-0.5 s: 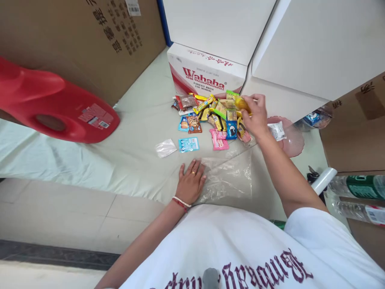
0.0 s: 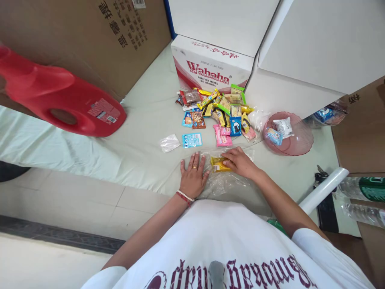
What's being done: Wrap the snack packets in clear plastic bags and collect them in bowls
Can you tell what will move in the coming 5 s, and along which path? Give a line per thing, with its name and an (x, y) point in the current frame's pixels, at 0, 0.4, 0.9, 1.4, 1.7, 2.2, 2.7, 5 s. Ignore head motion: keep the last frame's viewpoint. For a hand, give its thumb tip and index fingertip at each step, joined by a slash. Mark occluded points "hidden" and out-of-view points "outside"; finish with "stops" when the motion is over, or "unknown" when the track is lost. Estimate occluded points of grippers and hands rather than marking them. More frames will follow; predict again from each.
clear plastic wrap sheet: (227, 177) (223, 177) (224, 158) (226, 160) (224, 161) (214, 161) (232, 163) hidden
yellow snack packet: (220, 164) (223, 165) (223, 165) (223, 165) (223, 165) (219, 165) (227, 166) (285, 144)
left hand: (207, 171)/(205, 156) (201, 199)/(208, 181) (200, 155)/(197, 159) (203, 154)/(200, 157) (201, 155)/(198, 146) (200, 154)/(201, 154) (220, 162)/(224, 163) (186, 181)/(186, 177)
right hand: (223, 162)/(220, 157) (243, 190)/(237, 187) (245, 150)/(244, 150) (227, 137)/(226, 139) (221, 144)/(220, 138) (222, 160)/(217, 159) (230, 171)/(224, 168) (265, 118)/(261, 117)

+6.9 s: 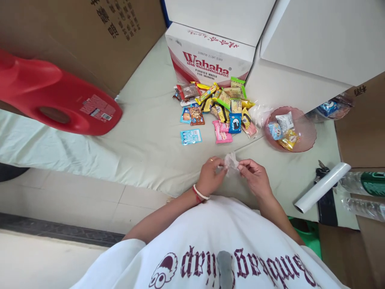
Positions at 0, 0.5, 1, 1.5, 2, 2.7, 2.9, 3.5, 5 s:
clear plastic wrap sheet: (232, 163) (226, 160) (225, 156) (230, 174) (226, 170) (222, 154) (230, 157) (220, 166) (216, 174)
left hand: (230, 168)/(226, 168) (208, 150)/(204, 155) (207, 149)/(204, 152) (212, 153)/(210, 158) (212, 155)/(210, 157) (197, 152)/(195, 144) (215, 172)/(218, 164) (205, 173)/(210, 165) (202, 194)/(199, 164)
right hand: (239, 166)/(239, 167) (249, 160)/(249, 164) (254, 168)/(254, 164) (243, 160)/(244, 162) (225, 159)/(225, 160) (250, 154)/(251, 157) (249, 153)/(250, 156) (236, 164)/(234, 156) (231, 160)/(230, 156)

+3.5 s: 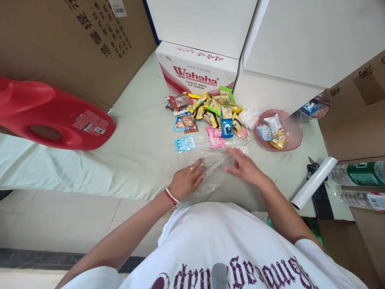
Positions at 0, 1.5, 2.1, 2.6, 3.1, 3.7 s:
clear plastic wrap sheet: (215, 170) (213, 178) (211, 179) (211, 164) (212, 166) (209, 168)
yellow snack packet: hidden (218, 158) (211, 170) (211, 170) (211, 170) (207, 168)
left hand: (201, 178)/(206, 170) (200, 200)/(196, 170) (180, 200)/(184, 201) (185, 161)/(185, 162) (193, 163)/(184, 152) (189, 171)/(190, 171)
right hand: (231, 166)/(228, 159) (225, 163)/(225, 159) (238, 200)/(233, 200) (234, 155)/(232, 155) (209, 148)/(209, 149) (210, 177)/(200, 175)

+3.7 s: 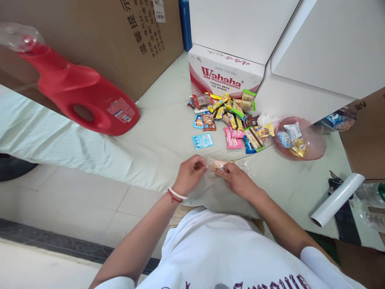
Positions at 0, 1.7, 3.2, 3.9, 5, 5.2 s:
clear plastic wrap sheet: (226, 167) (308, 140) (307, 134) stops
yellow snack packet: (221, 168) (307, 140) (307, 134) stops
clear plastic wrap sheet: hidden hidden (226, 159) (220, 164) (226, 170) (231, 172)
left hand: (207, 167)/(207, 167) (196, 184)/(198, 179) (206, 160)/(223, 165) (223, 170)/(221, 166) (210, 161)/(208, 166) (213, 163)/(210, 168)
right hand: (225, 177)/(215, 173) (299, 131)/(297, 130) (227, 169)/(228, 172) (227, 171)/(226, 171) (244, 167)/(245, 168) (248, 169)/(249, 171)

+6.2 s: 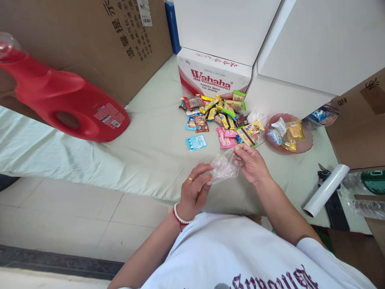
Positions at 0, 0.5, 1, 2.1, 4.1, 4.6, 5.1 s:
clear plastic wrap sheet: (224, 167) (237, 187) (234, 187) (224, 181) (224, 183) (223, 183) (226, 192)
green-edged wafer packets: (245, 137) (245, 137) (245, 137) (245, 137) hidden (231, 113) (226, 143)
left hand: (210, 182)/(215, 181) (207, 205)/(215, 207) (214, 215)/(221, 220) (197, 154)/(194, 155) (211, 186)/(213, 174) stops
right hand: (235, 148)/(235, 152) (267, 173)/(268, 177) (243, 174)/(243, 177) (255, 174)/(253, 177) unknown

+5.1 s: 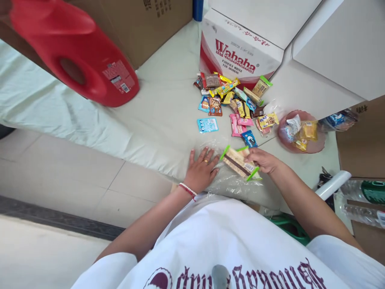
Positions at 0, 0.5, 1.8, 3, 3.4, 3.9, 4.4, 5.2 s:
clear plastic wrap sheet: (232, 178) (229, 173) (221, 164) (222, 155) (222, 154) (222, 157) (227, 153) (221, 157)
green-edged wafer packets: (239, 131) (227, 168) (213, 164) (222, 159) (222, 159) (218, 160) (220, 154) (217, 158)
left hand: (216, 168)/(219, 157) (212, 167)/(212, 151) (201, 162)/(205, 147) (196, 154)/(194, 159) (199, 148)/(189, 132) (189, 153)/(190, 153) (209, 155)/(210, 149) (195, 157)/(196, 137)

